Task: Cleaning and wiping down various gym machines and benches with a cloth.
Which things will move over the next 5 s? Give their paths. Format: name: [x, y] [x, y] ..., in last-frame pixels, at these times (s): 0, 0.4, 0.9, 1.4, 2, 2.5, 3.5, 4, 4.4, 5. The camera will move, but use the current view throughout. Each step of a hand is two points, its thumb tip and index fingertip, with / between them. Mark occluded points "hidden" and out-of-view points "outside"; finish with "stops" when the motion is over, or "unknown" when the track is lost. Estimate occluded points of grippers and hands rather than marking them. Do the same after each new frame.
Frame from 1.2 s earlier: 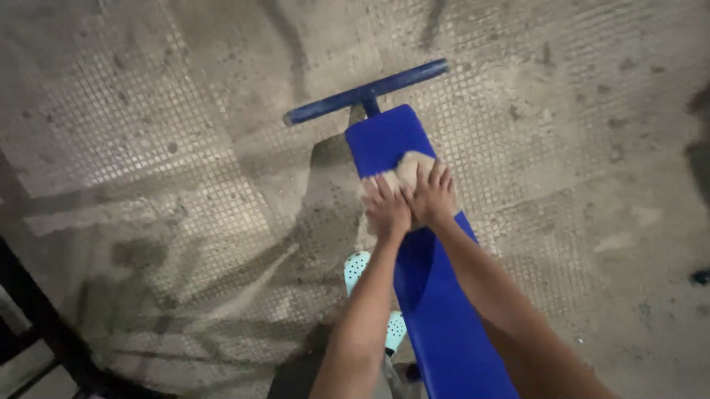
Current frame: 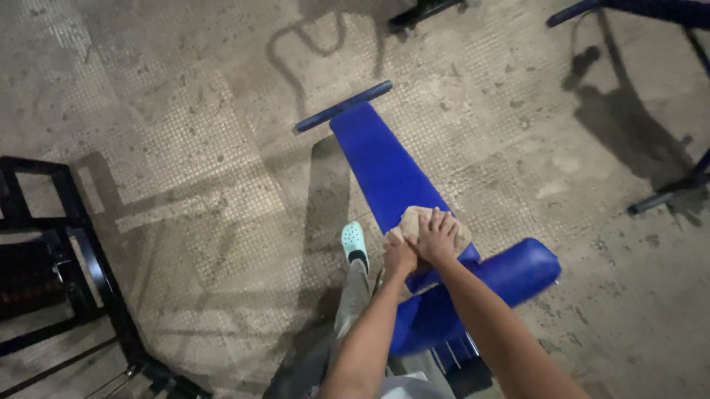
beige cleaning cloth: [424, 229] [417, 249] [428, 275] [428, 274] [421, 281] [412, 278] [428, 324] [411, 332] [387, 329] [365, 325]
left hand: [409, 239]/[386, 231] [412, 272]/[407, 263] [435, 307]/[416, 285] [437, 304]/[415, 280] [421, 296]/[402, 292] [416, 295]/[395, 289] [424, 333]/[409, 328] [412, 344]/[395, 338] [390, 339]/[372, 340] [371, 332]/[356, 330]
right hand: [406, 235]/[423, 212] [415, 264]/[431, 246] [438, 285]/[448, 282] [443, 275]/[452, 274] [447, 288]/[459, 280] [443, 276]/[456, 265] [454, 304]/[470, 293] [440, 311]/[457, 298] [415, 310]/[430, 298] [412, 294]/[428, 281]

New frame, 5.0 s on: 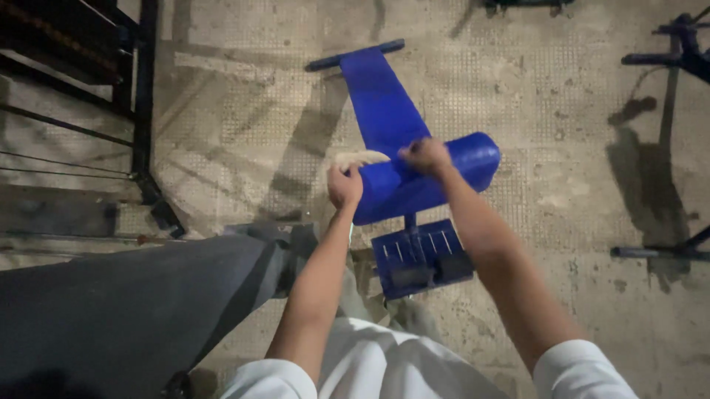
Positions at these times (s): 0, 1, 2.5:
beige cleaning cloth: [355, 160] [326, 165] [350, 186]
blue padded sit-up bench: [399, 144] [393, 152] [358, 165]
left hand: [358, 163]/[345, 165] [340, 160]/[312, 164] [328, 179]/[324, 162]
right hand: [404, 150]/[420, 153] [481, 141]/[472, 155] [358, 201]/[361, 192]

